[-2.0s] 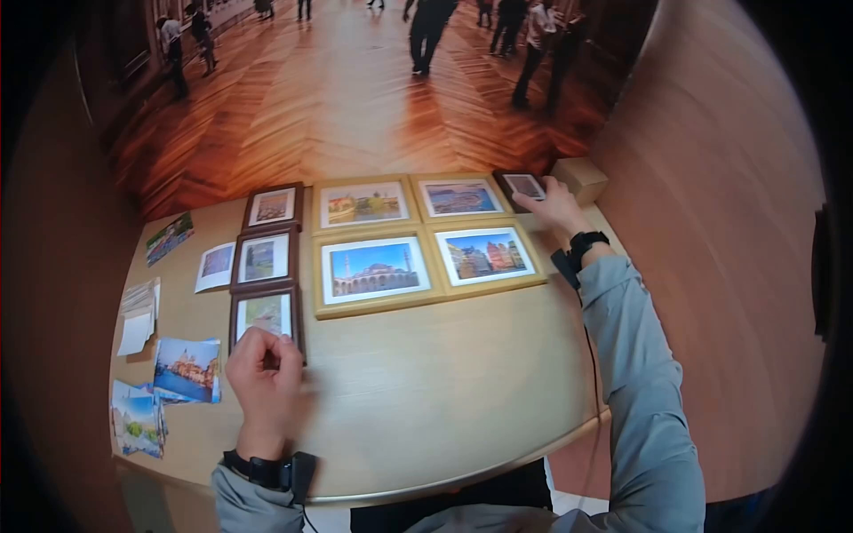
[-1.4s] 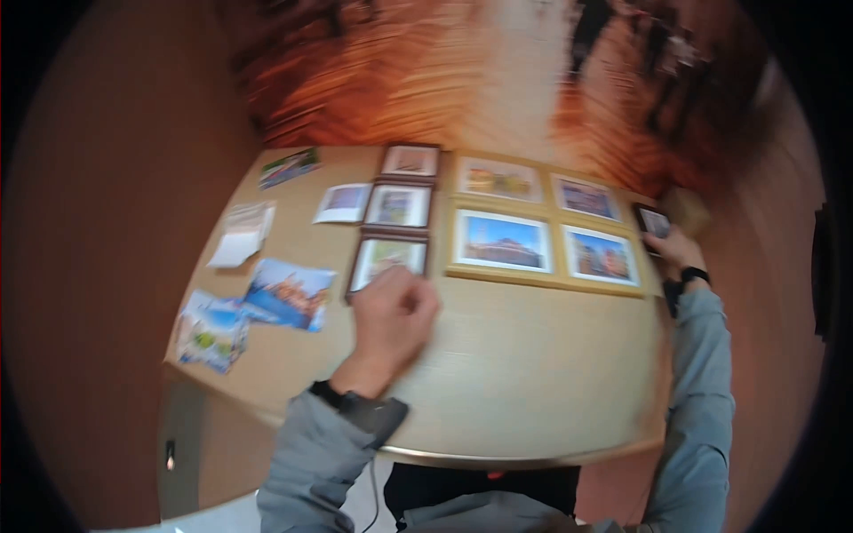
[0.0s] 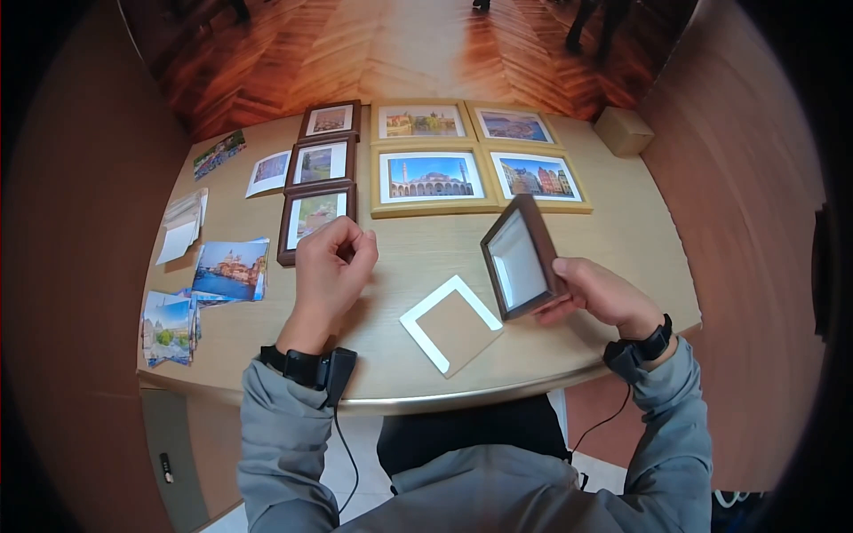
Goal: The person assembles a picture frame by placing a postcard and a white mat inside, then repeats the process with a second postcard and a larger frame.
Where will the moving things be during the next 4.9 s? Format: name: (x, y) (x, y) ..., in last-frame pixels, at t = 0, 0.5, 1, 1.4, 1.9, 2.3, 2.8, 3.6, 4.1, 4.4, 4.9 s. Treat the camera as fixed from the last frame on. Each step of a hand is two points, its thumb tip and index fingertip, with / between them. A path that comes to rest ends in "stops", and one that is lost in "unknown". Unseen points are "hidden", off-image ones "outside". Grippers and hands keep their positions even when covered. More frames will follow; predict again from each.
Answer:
small dark brown picture frame: (522, 257) (518, 271) (525, 272) (523, 269) (524, 270) (525, 270) (523, 268) (522, 269) (527, 272) (534, 289) (548, 293)
small white-backed picture card: (516, 263) (519, 273) (526, 272) (540, 254) (468, 194) (176, 229) (184, 232) (178, 237) stops
white-bordered postcard of clouds and flowers: (268, 173) (268, 173) (268, 173) (268, 173) (268, 173) (268, 173) (268, 173) (268, 173) (257, 163) (428, 196) (528, 249)
left hand: (372, 232)/(356, 252) (385, 244)/(370, 260) (526, 302)/(502, 215) (525, 306)/(492, 209) (444, 203)/(449, 207) (156, 237)/(163, 240) (169, 244)/(173, 254) (269, 197)/(275, 146) (280, 177)/(238, 142) (427, 193)/(412, 176) (514, 245)/(512, 233)
right hand: (550, 264)/(529, 287) (548, 243)/(546, 256) (524, 248)/(527, 235) (552, 222)/(554, 216) (549, 229)/(552, 199) (540, 235)/(536, 210) (540, 232)/(535, 211) (541, 236)/(538, 213) (536, 242)/(538, 221) (536, 240)/(541, 240) (538, 240)/(527, 231)

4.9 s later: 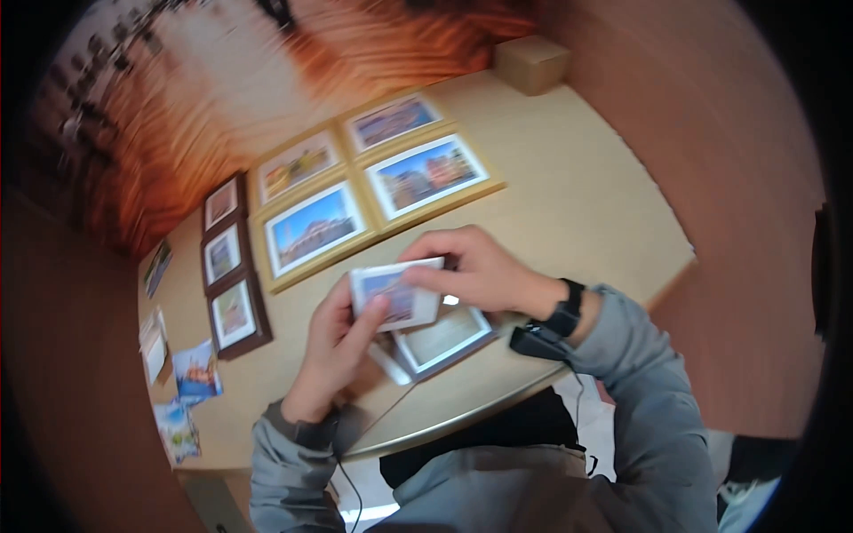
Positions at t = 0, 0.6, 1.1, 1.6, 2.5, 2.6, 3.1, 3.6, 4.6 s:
white-bordered postcard of clouds and flowers: (397, 294) (427, 295) (411, 284) (383, 278) (392, 301) (389, 292) (388, 301) (380, 285) (377, 294)
left hand: (378, 297)/(381, 277) (426, 367)/(379, 266) (413, 344)/(386, 287) (375, 320)/(375, 301) (378, 345)/(380, 327) (371, 335)/(373, 320) (374, 340)/(369, 327) (335, 300)/(343, 294) (363, 331)/(364, 309)
right hand: (407, 279)/(400, 268) (435, 276)/(429, 268) (423, 270)/(420, 237) (419, 274)/(420, 240) (414, 278)/(406, 283) (417, 269)/(409, 274) (414, 272)/(407, 280) (414, 264)/(410, 269) (410, 278)/(405, 285)

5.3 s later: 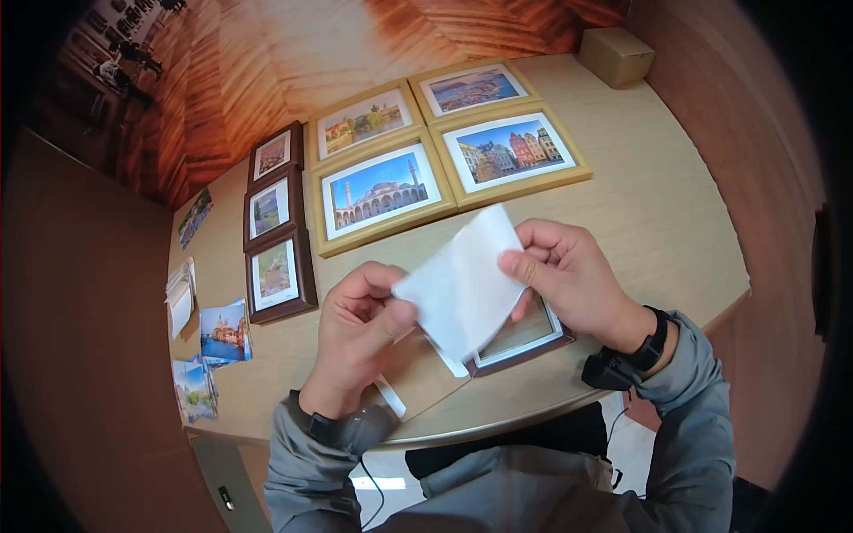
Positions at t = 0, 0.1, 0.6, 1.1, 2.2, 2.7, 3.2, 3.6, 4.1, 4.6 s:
white-bordered postcard of clouds and flowers: (464, 282) (467, 277) (463, 288) (461, 293) (469, 333) (459, 388) (461, 301) (467, 323) (462, 280) (465, 300)
left hand: (418, 312)/(417, 303) (431, 311)/(432, 302) (445, 340)/(455, 323) (456, 363)/(467, 349) (427, 332)/(438, 329) (447, 374)/(456, 371) (410, 328)/(408, 314) (432, 366)/(420, 354) (411, 302)/(412, 294) (434, 307)/(435, 302)
right hand: (497, 262)/(490, 268) (500, 249)/(492, 255) (494, 260)/(483, 267) (489, 266)/(478, 271) (495, 321)/(486, 314) (491, 368)/(479, 354) (501, 266)/(493, 258) (488, 284)/(483, 278) (498, 248)/(492, 248) (490, 291)/(484, 273)

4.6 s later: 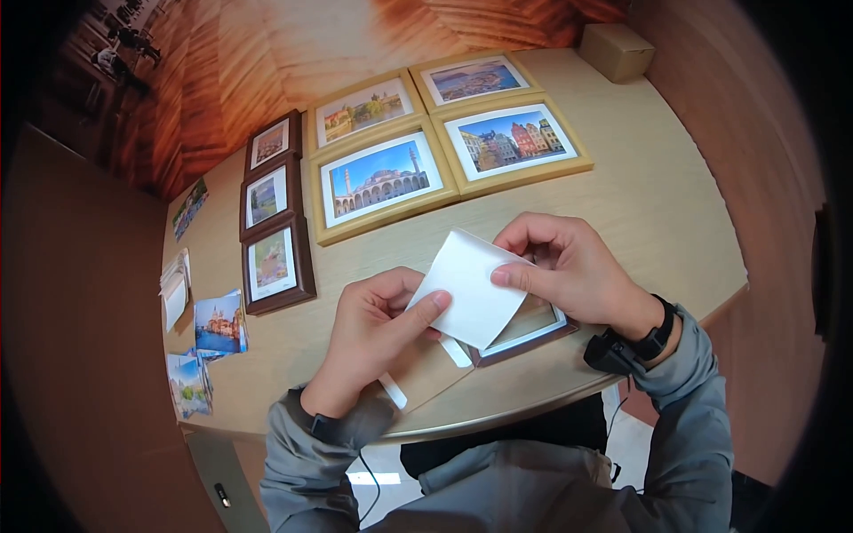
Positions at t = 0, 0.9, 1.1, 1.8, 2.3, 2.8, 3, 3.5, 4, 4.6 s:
small dark brown picture frame: (520, 316) (520, 316) (520, 316) (514, 272) (506, 271) stops
white-bordered postcard of clouds and flowers: (471, 286) (503, 279) (503, 274) (505, 286) stops
left hand: (439, 293)/(438, 289) (415, 274)/(429, 273) (459, 326)/(465, 309) (484, 363)/(500, 321) (478, 356)/(500, 322) (480, 359)/(500, 326) (481, 359)/(501, 325) (480, 352)/(505, 320) (480, 349)/(503, 316) (484, 350)/(505, 324)
right hand: (496, 277)/(490, 259) (531, 250)/(527, 244) (533, 248)/(531, 239) (532, 271)/(525, 243) (527, 265)/(527, 252) (525, 257)/(532, 253) (525, 259)/(526, 252) stops

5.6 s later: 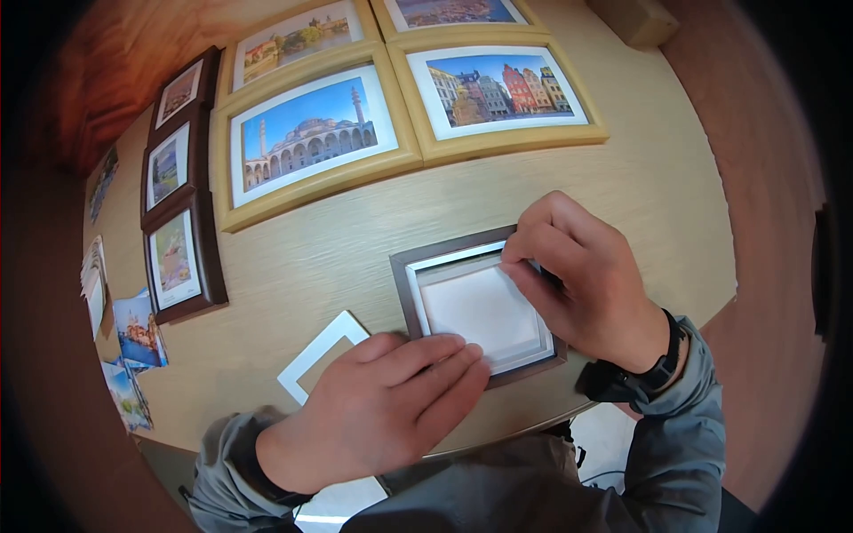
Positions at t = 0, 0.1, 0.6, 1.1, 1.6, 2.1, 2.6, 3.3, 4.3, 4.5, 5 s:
small dark brown picture frame: (477, 309) (479, 311) (489, 267) (497, 291) (499, 324) (499, 324) (499, 324) (499, 324) (499, 324) (499, 324) (515, 321)
white-bordered postcard of clouds and flowers: (477, 312) (479, 313) (484, 265) (512, 205) (462, 389) (459, 392) (453, 395) (446, 395) (468, 393) (526, 275) (504, 298)
left hand: (448, 391)/(476, 363) (453, 394)/(482, 364) (434, 332)/(416, 262) (445, 365)/(440, 342) (392, 347)/(418, 310) (403, 334)/(429, 320) (409, 344)/(419, 327) (418, 345)/(420, 336) (436, 363)/(438, 356) (406, 346)/(412, 313) (446, 386)/(465, 360)
right hand: (522, 264)/(521, 255) (522, 266)/(522, 257) (529, 221)/(542, 210) (558, 152)/(563, 150) (487, 308)/(491, 288) (469, 322)/(472, 314) (465, 332)/(457, 323) (456, 346)/(456, 336) (509, 347)/(505, 348) (581, 224)/(581, 229) (540, 244)/(548, 238)

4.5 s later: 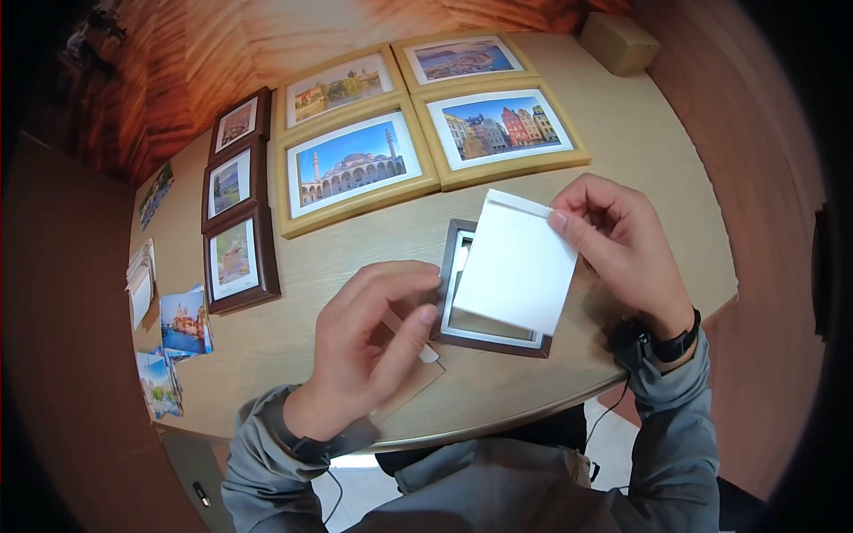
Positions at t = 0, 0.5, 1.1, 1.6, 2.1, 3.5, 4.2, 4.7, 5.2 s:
white-bordered postcard of clouds and flowers: (517, 263) (501, 281) (496, 293) (492, 291) (491, 292) (496, 297) (506, 298) (511, 299) (508, 306)
left hand: (426, 310)/(431, 283) (459, 357)/(472, 329) (456, 354)/(482, 329) (456, 354)/(480, 329) (455, 358)/(480, 330) (459, 352)/(480, 333) (507, 355)/(503, 283) (506, 360)/(503, 271) (501, 361)/(508, 278)
right hand: (554, 219)/(557, 225) (527, 239)/(533, 235) (522, 264)/(528, 253) (514, 262)/(516, 254) (520, 267)/(518, 253) (527, 258)/(518, 232) (526, 258)/(523, 236) (528, 255)/(525, 236) (524, 273)/(516, 234)

